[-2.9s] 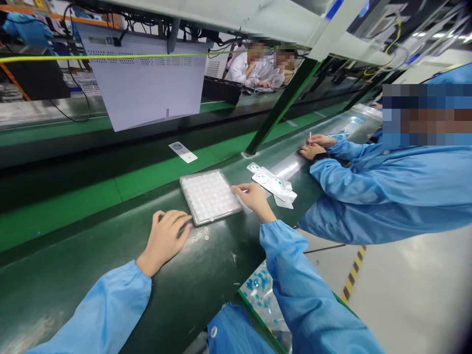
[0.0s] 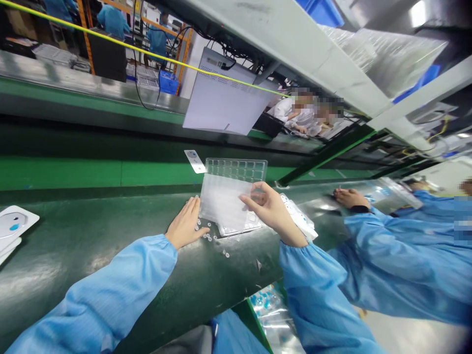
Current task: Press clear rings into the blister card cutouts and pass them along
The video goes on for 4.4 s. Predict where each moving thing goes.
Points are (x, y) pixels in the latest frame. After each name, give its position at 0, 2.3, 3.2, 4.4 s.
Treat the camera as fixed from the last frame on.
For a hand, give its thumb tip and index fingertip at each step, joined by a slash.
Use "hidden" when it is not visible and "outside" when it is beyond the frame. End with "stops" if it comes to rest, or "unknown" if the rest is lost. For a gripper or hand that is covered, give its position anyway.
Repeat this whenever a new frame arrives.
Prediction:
clear plastic tray with white liner sheet: (232, 195) (234, 194) (281, 187) (300, 218)
left hand: (209, 230)/(202, 199) (204, 189)/(205, 188) (208, 204)/(208, 200) (251, 261)/(251, 248)

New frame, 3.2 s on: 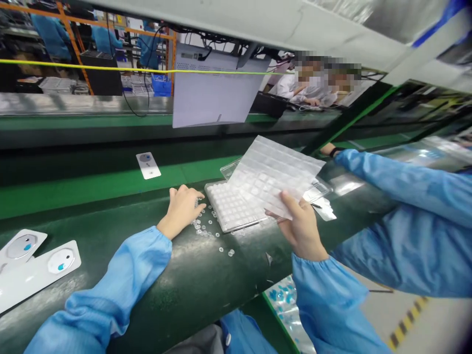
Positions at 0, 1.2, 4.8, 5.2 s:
clear plastic tray with white liner sheet: (274, 177) (307, 206) hidden hidden
white card with round cutout: (148, 165) (148, 165) (132, 288) (136, 301)
left hand: (204, 205)/(203, 201) (257, 259)/(257, 245) (136, 264)/(140, 258) (154, 267)/(148, 247)
right hand: (284, 193)/(280, 191) (313, 217)/(304, 218) unknown

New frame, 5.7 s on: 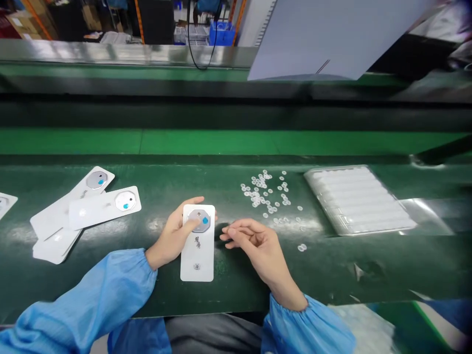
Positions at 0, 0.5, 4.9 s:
left hand: (205, 219)/(201, 200) (208, 226)/(203, 201) (123, 214)/(115, 182)
right hand: (226, 231)/(226, 231) (215, 226)/(203, 221) unknown

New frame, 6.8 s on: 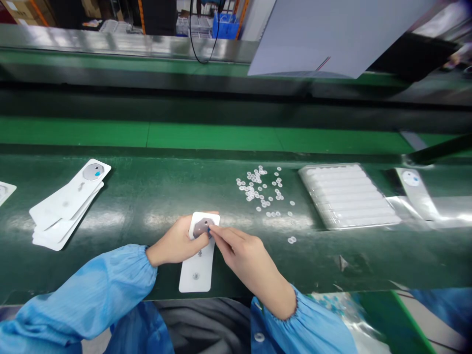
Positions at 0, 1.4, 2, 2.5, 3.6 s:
left hand: (211, 237)/(216, 233) (212, 228)/(218, 228) (211, 231)/(213, 234) (213, 227)/(214, 231) (212, 229)/(217, 223)
right hand: (216, 234)/(205, 228) (235, 216)/(229, 209) (216, 230)/(205, 226) (214, 225)/(210, 228) (217, 222)/(212, 227)

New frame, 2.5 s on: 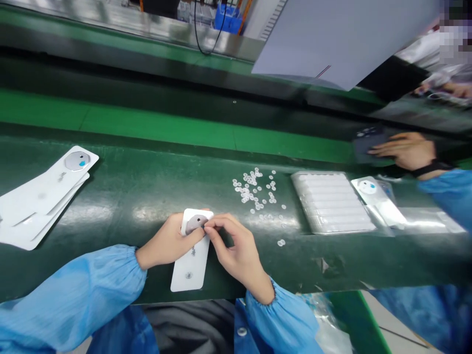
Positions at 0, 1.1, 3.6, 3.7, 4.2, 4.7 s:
white card with round cutout: (192, 251) (193, 252) (201, 205) stops
small clear ring: (235, 101) (235, 101) (182, 79) (182, 80) (204, 121) (281, 266)
left hand: (209, 230)/(209, 234) (208, 231)/(212, 225) (186, 81)/(183, 76) (186, 81)/(182, 77) (210, 112)/(205, 119) (227, 250)/(241, 261)

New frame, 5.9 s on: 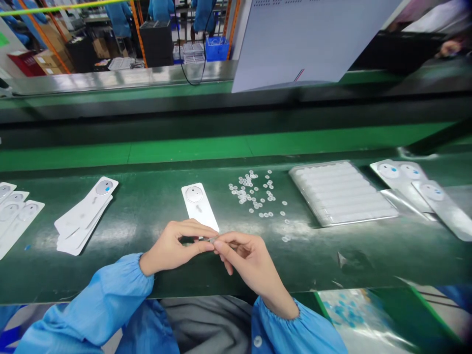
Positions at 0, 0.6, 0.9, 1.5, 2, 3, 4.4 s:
white card with round cutout: (200, 209) (200, 209) (200, 209) (200, 209) (200, 209) (204, 241) (169, 150)
small clear ring: (212, 240) (213, 232) (216, 235) (212, 237) (214, 234) (210, 223) hidden
left hand: (215, 246)/(221, 240) (210, 237)/(218, 237) (206, 244)/(217, 241) (208, 242)/(217, 239) (210, 231)/(212, 220) (210, 230)/(205, 215) (96, 202)/(86, 196)
right hand: (212, 245)/(212, 251) (212, 231)/(212, 244) (214, 235)/(213, 247) (210, 234)/(215, 249) (211, 231)/(214, 241) (209, 225)/(210, 233) (164, 135)/(175, 146)

